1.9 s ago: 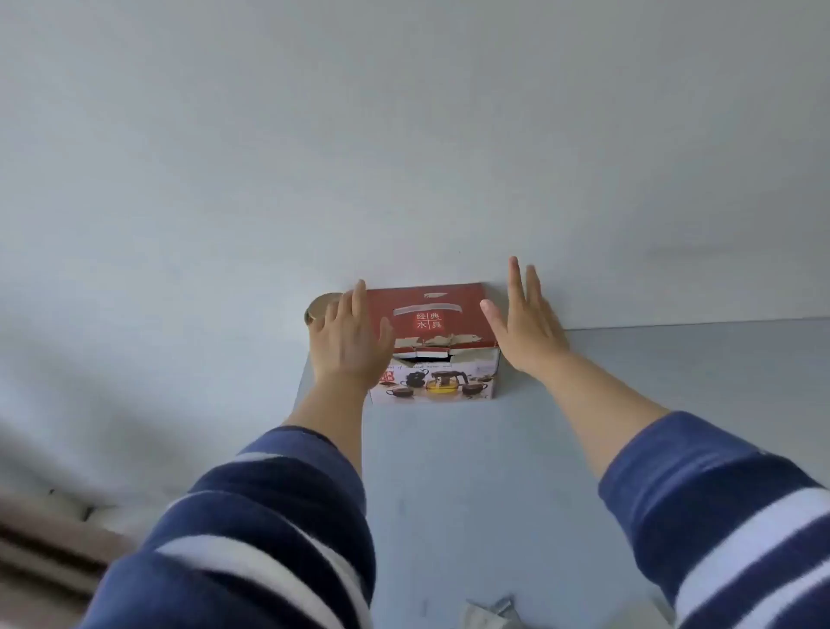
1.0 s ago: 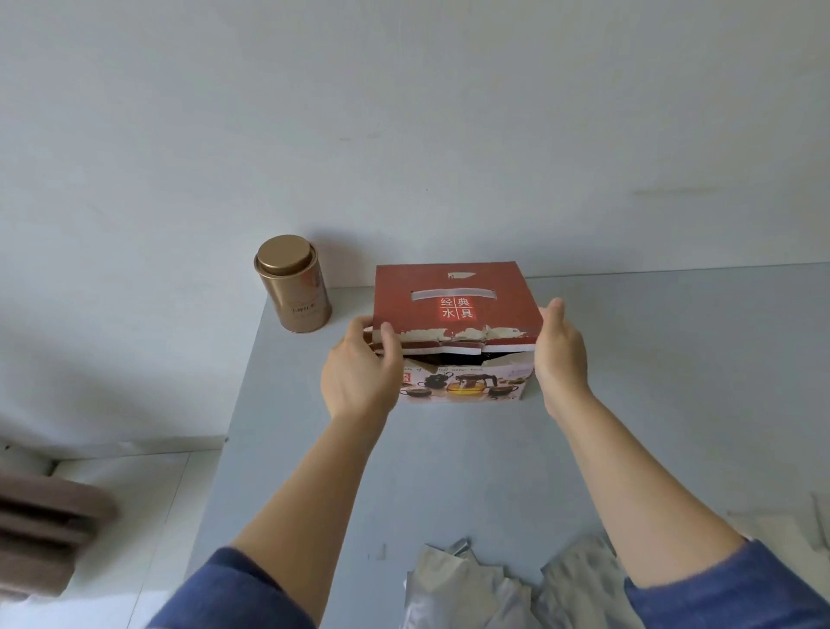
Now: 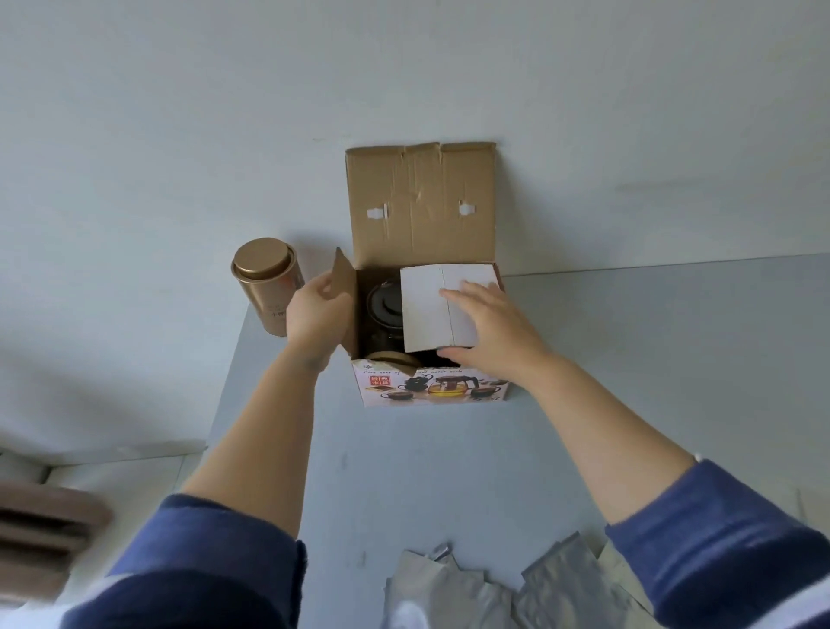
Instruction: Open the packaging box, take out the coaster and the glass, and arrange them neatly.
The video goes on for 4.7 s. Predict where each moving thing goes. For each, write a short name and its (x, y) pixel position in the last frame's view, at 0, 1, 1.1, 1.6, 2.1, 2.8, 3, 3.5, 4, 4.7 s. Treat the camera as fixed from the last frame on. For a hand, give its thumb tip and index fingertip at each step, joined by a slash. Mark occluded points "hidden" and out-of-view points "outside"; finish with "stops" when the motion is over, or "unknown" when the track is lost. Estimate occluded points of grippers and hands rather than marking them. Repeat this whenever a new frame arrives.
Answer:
striped round wooden coaster: hidden (468, 291) (464, 289) (464, 290) (469, 280) (723, 292) (760, 300) (704, 286) (705, 280) (767, 358)
round wooden coaster: hidden hidden hidden hidden (419, 356) (620, 287) (660, 303) (632, 289) (636, 284) (676, 364)
round wooden coaster: hidden hidden hidden hidden hidden hidden hidden hidden (689, 294) (707, 296)
left hand: (340, 298)/(343, 271) (400, 358)/(385, 363) (405, 358)/(384, 363) (409, 371)/(381, 366) (433, 342)/(384, 320) (662, 314)/(594, 272) (695, 325)/(638, 292) (649, 310)/(614, 286) (661, 296)/(604, 260) (710, 376)/(632, 336)
right hand: (435, 346)/(445, 280) (456, 303)/(465, 272) (447, 316)/(460, 280) (450, 317)/(466, 290) (451, 306)/(469, 276) (687, 321)/(707, 281) (729, 323)/(744, 291) (685, 306)/(697, 282) (685, 296)/(706, 268) (744, 378)/(772, 334)

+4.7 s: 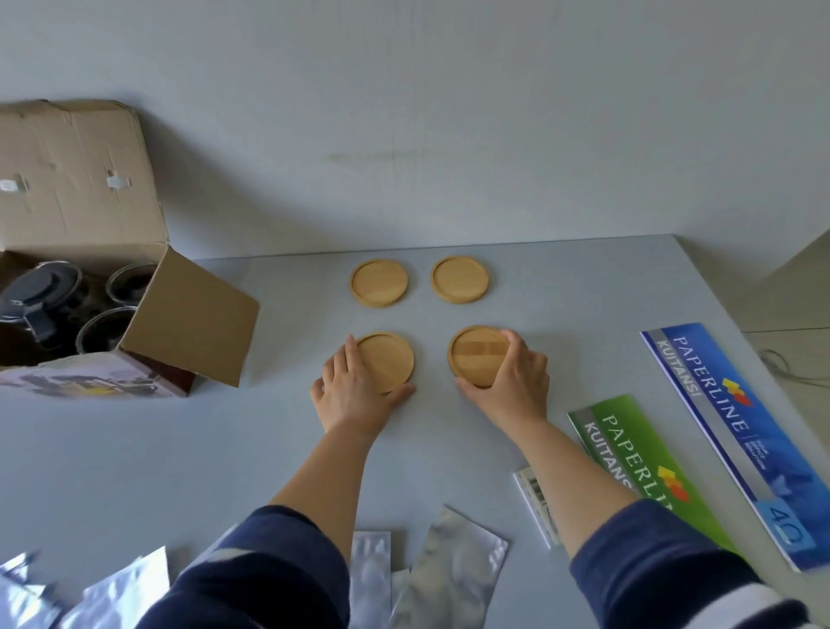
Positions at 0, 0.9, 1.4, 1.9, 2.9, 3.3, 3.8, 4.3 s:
glass cup with black handle: (132, 284) (132, 284) (133, 286) (115, 260) (451, 257) (464, 267) stops
glass cup with black handle: (105, 331) (105, 331) (121, 331) (134, 324) (368, 260) (377, 269) (372, 273) (372, 273)
left hand: (413, 376)/(342, 329) (123, 340)/(88, 341) (136, 338)/(112, 351) (126, 343)/(78, 310) (386, 268)/(350, 242) (394, 280)/(360, 250) (252, 246)/(233, 207) (123, 340)/(115, 333)
right hand: (454, 378)/(505, 330) (89, 287)/(151, 260) (104, 309)/(178, 264) (72, 291)/(159, 238) (422, 258)/(471, 246) (438, 270)/(482, 259) (361, 263)/(395, 231) (120, 271)/(123, 252)

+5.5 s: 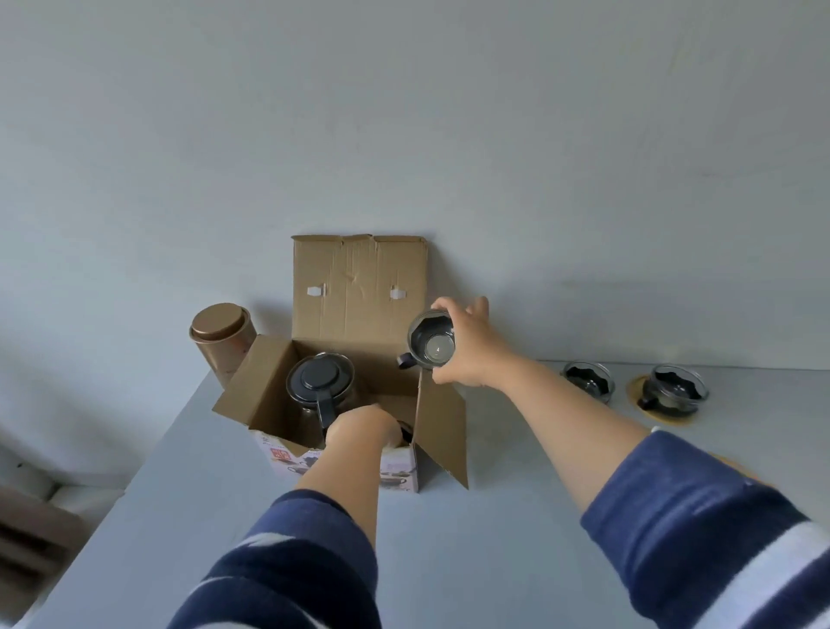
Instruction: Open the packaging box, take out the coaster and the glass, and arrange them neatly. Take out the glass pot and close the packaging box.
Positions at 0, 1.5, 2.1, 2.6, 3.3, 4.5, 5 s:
red cardboard tea set box: (345, 402) (345, 402) (345, 402) (345, 402) (345, 402) (345, 402) (326, 406)
glass cup with black handle: (433, 340) (744, 475) (738, 476) stops
glass cup with black handle: (399, 433) (618, 463) stops
glass pot with black lid: (323, 386) (323, 386) (323, 386) (326, 387) (363, 351) (508, 366) (503, 373)
left hand: (381, 439)/(374, 419) (646, 487)/(602, 424) (439, 378)/(421, 348) (331, 431)/(265, 370) (333, 443)/(268, 378) (335, 437)/(268, 383) (218, 420)/(194, 382)
right hand: (435, 376)/(432, 308) (734, 507)/(740, 440) (588, 432)/(601, 358) (329, 398)/(342, 418) (369, 341)/(381, 383) (516, 371)/(550, 383) (431, 466)/(435, 466)

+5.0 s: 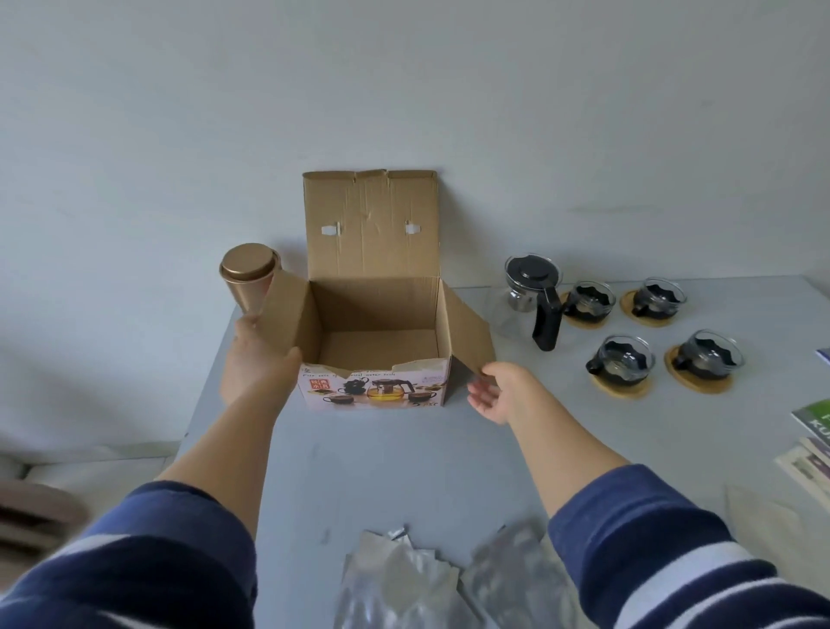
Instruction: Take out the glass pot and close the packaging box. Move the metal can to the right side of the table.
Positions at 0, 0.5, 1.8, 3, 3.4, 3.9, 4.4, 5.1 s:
red cardboard tea set box: (376, 333) (360, 333) (366, 341) (376, 344) (380, 319) (384, 294) stops
left hand: (287, 350)/(253, 317) (313, 343)/(304, 314) (309, 352)/(312, 312) (310, 346)/(316, 322) (321, 320)/(313, 301) (323, 325)/(304, 314) (276, 428)/(275, 403) (267, 430)/(271, 403)
right hand: (479, 373)/(479, 375) (436, 300)/(436, 293) (417, 335)/(432, 284) (440, 343)/(444, 325) (432, 319)/(430, 298) (437, 287)/(429, 269) (242, 316)/(291, 276) (208, 310)/(263, 264)

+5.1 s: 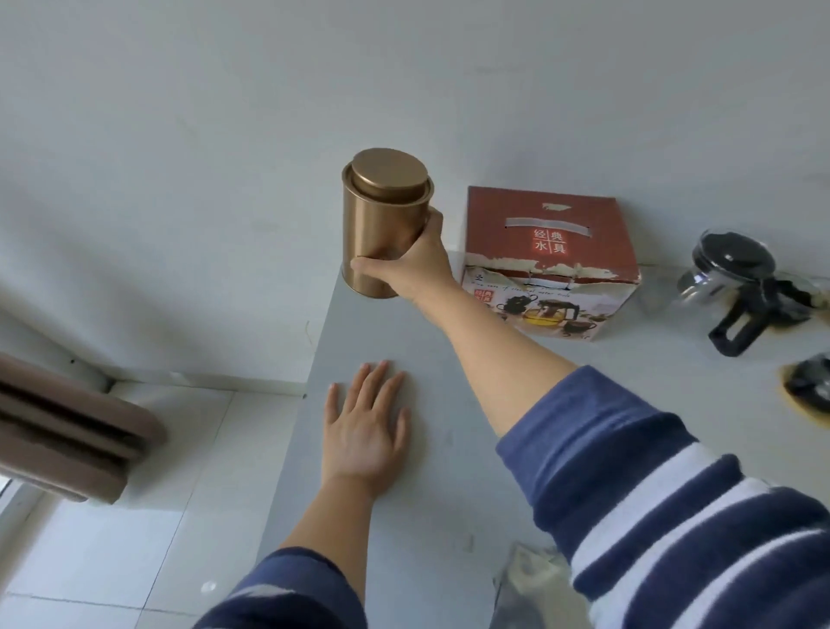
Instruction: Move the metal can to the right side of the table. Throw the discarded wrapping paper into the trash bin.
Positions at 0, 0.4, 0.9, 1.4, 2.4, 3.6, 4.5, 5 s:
gold metal can: (385, 223) (661, 197) outside outside outside stops
bunch of silver foil wrappers: (538, 589) (538, 589) (538, 589) (538, 589) (538, 589) outside outside outside
left hand: (402, 409)/(398, 374) (580, 410)/(576, 379) (813, 439)/(777, 392) (828, 443)/(776, 401) outside/(784, 422) (825, 626)/(725, 570) outside outside
right hand: (353, 261)/(411, 209) (602, 247)/(676, 190) outside outside outside outside outside outside

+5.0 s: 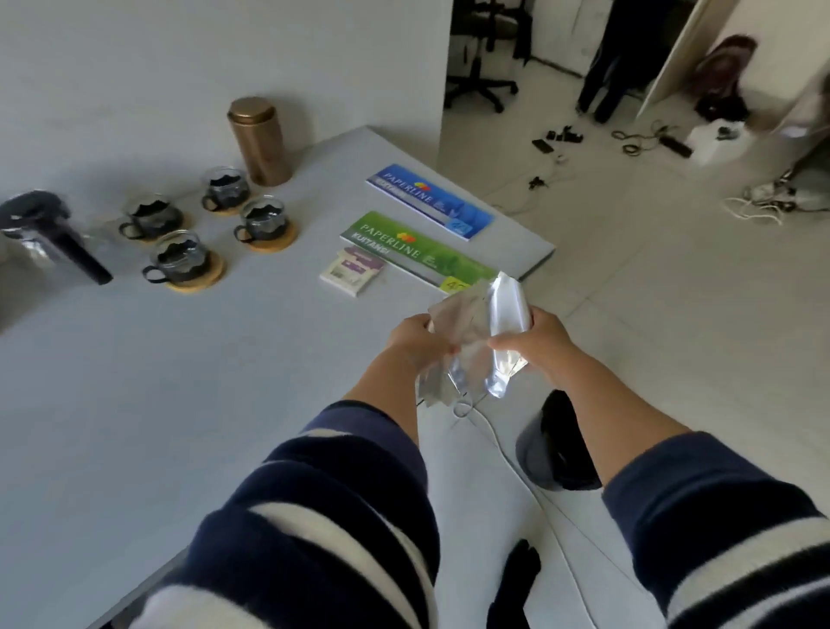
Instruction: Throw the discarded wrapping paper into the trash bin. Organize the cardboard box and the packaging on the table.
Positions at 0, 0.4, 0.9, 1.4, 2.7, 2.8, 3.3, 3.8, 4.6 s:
bunch of silver foil wrappers: (473, 337) (645, 356) (629, 406) (629, 406) hidden hidden hidden hidden hidden
small purple and white packet: (351, 271) (351, 271) (351, 271) (351, 271) (354, 234) (359, 223) (361, 195) (337, 172) (335, 152)
green Paperline receipt pad: (418, 255) (418, 255) (418, 255) (418, 255) (423, 261) (422, 259) (401, 226) (378, 202) (368, 182)
blue Paperline receipt pad: (429, 200) (429, 200) (429, 200) (429, 200) (429, 200) (429, 200) (431, 208) (409, 197) (352, 147)
left hand: (459, 349)/(442, 327) (626, 364)/(609, 351) (624, 414)/(589, 365) (610, 302)/(595, 293) (342, 233)/(352, 232) (352, 222)/(358, 221) (354, 188)/(359, 187) (330, 166)/(334, 165) (327, 152)/(322, 162)
right hand: (486, 344)/(500, 324) (659, 363)/(678, 345) (639, 414)/(673, 383) (646, 324)/(647, 307) (414, 262)/(421, 230) (413, 254)/(417, 228) (428, 189)/(433, 181) (397, 168)/(404, 167) (355, 155)/(351, 157)

